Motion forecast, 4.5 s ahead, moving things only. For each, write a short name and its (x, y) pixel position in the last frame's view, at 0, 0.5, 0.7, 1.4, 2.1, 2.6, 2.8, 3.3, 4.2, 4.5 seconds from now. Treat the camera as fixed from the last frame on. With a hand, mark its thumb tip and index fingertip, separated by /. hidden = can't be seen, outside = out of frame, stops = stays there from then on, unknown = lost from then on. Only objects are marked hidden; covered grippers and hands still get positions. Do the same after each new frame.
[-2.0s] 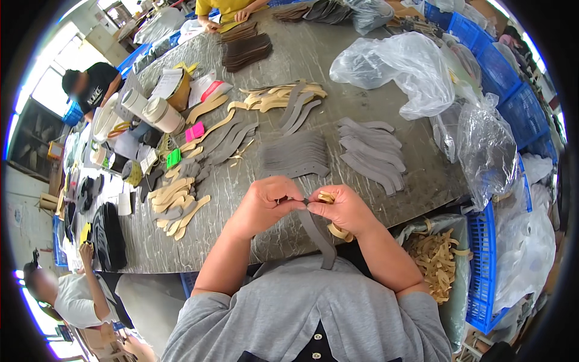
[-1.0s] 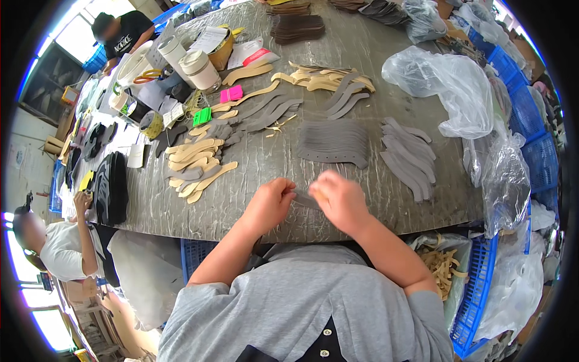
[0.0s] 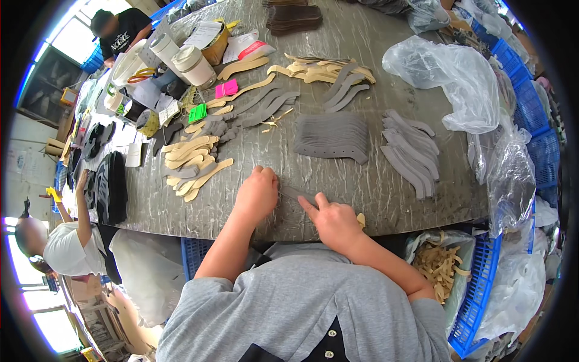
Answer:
gray curved adhesive strip: (297, 195) (377, 180) (402, 155) (410, 161) stops
bunch of tan backing papers: (360, 220) (421, 216) (434, 196) (453, 270) hidden hidden hidden hidden hidden hidden
stack of gray perforated pieces: (332, 138) (332, 138) (332, 138) (332, 138) (327, 147) (325, 148) (322, 150) (330, 150) stops
left hand: (280, 184)/(276, 182) (253, 235)/(255, 231) (234, 257)/(235, 255) (256, 185)/(255, 181) (259, 186)/(258, 182) (258, 185)/(257, 181) (255, 193)/(254, 188) (243, 252)/(250, 216) (325, 224)/(347, 195) (325, 189)/(337, 187)
right hand: (320, 219)/(305, 199) (381, 188)/(379, 181) (408, 164)/(408, 152) (448, 267)/(456, 264) (320, 185)/(335, 142) (321, 187)/(334, 153) (322, 189)/(334, 160) (276, 241)/(273, 233) (313, 223)/(316, 222) (333, 210)/(331, 215)

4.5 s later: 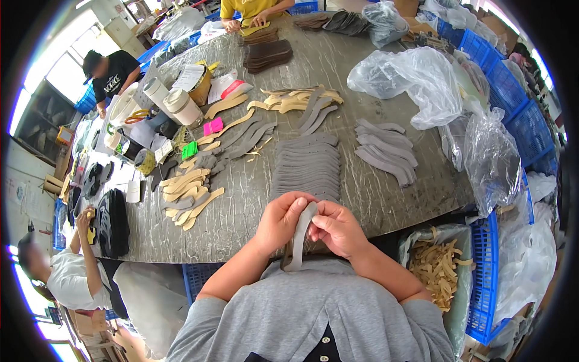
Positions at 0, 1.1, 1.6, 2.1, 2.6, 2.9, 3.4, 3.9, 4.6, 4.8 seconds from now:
gray curved adhesive strip: (300, 233) (294, 237) (293, 235) (295, 207) (277, 209) (270, 186) (307, 215) stops
bunch of tan backing papers: hidden hidden hidden (334, 209) (356, 210) (366, 210) hidden hidden hidden hidden
bunch of tan-backed strips: (288, 256) hidden hidden hidden hidden hidden (247, 265) (253, 254) hidden hidden
left hand: (303, 200)/(314, 198) (301, 211)/(303, 200) (307, 218)/(308, 210) (275, 210)/(283, 203) (248, 208)/(253, 200) (242, 205)/(240, 199) (275, 219)/(274, 218) (280, 215)/(278, 215) stops
right hand: (314, 218)/(312, 223) (314, 217)/(311, 221) (313, 214)/(309, 221) (350, 202)/(350, 207) (374, 186)/(376, 182) (320, 206)/(314, 187) (341, 218)/(344, 213) (341, 217)/(344, 213) (339, 218)/(343, 213) (337, 221)/(337, 213)

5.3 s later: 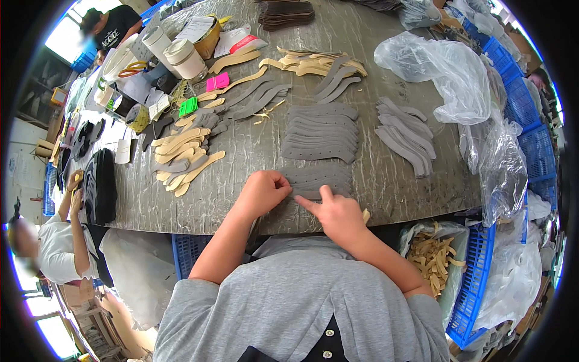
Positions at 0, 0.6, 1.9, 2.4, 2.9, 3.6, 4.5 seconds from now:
gray curved adhesive strip: (312, 195) (319, 190) (402, 155) stops
bunch of tan backing papers: (365, 215) hidden (345, 223) (386, 185) (369, 200) (352, 205) (316, 196)
gray curved adhesive strip: hidden hidden (318, 209) (327, 185) (319, 185) (312, 185) (302, 191)
left hand: (288, 190)/(284, 189) (288, 190)/(288, 188) (314, 168)/(320, 157) (302, 194)/(303, 191) (282, 193)/(281, 193) (281, 192)/(278, 191) (286, 191)/(283, 187)
right hand: (325, 211)/(300, 198) (342, 195)/(347, 182) (345, 187)/(342, 189) (410, 161)/(405, 168) (355, 183)/(360, 178) (345, 179)/(348, 173) (319, 193)/(309, 183)

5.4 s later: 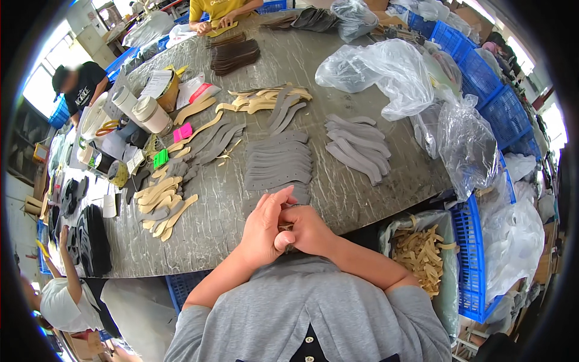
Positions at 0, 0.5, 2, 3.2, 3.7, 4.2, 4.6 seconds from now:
bunch of tan backing papers: (285, 228) (300, 230) hidden hidden (283, 225) (296, 224) (352, 199)
gray curved adhesive strip: hidden (288, 233) (278, 208) (344, 155) (349, 161) stops
gray curved adhesive strip: hidden hidden hidden hidden hidden (290, 240) (271, 206)
bunch of tan-backed strips: hidden hidden hidden (261, 250) (249, 258) (237, 265) (228, 271)
left hand: (299, 240)/(289, 187) (281, 215)/(286, 207) (253, 220)/(249, 222) (264, 190)/(262, 185) (296, 231)/(285, 193) (271, 216)/(272, 209) (238, 217)/(238, 218)
right hand: (273, 233)/(274, 229) (297, 205)/(287, 204) (304, 198)/(306, 194) (352, 166)/(352, 159) (273, 230)/(274, 229) (296, 199)/(288, 203) (343, 174)/(347, 172)

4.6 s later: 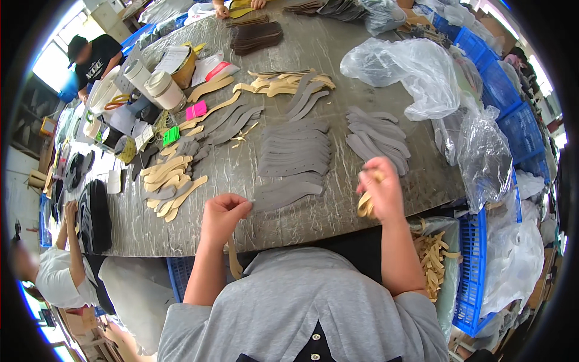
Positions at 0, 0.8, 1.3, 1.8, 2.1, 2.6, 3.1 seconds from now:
bunch of tan backing papers: (368, 196) (329, 186) (348, 215) (327, 191) (318, 200) (299, 219) (319, 221)
gray curved adhesive strip: (286, 196) (289, 197) (283, 201) (291, 199) (365, 154) (367, 162) (367, 162)
bunch of tan-backed strips: (233, 259) (241, 254) (247, 253) (249, 253) (255, 249) (263, 249) (274, 249)
left hand: (248, 204)/(248, 205) (261, 205)/(258, 205) (263, 204)/(258, 204) (266, 204)/(258, 210) (273, 190)/(268, 182) (317, 239)/(306, 183) (293, 196)/(299, 184)
right hand: (362, 170)/(366, 168) (319, 188)/(326, 185) (305, 207)/(289, 200) (318, 192)/(320, 183) (377, 167)/(380, 161) (287, 229)/(289, 220) (303, 204)/(300, 204)

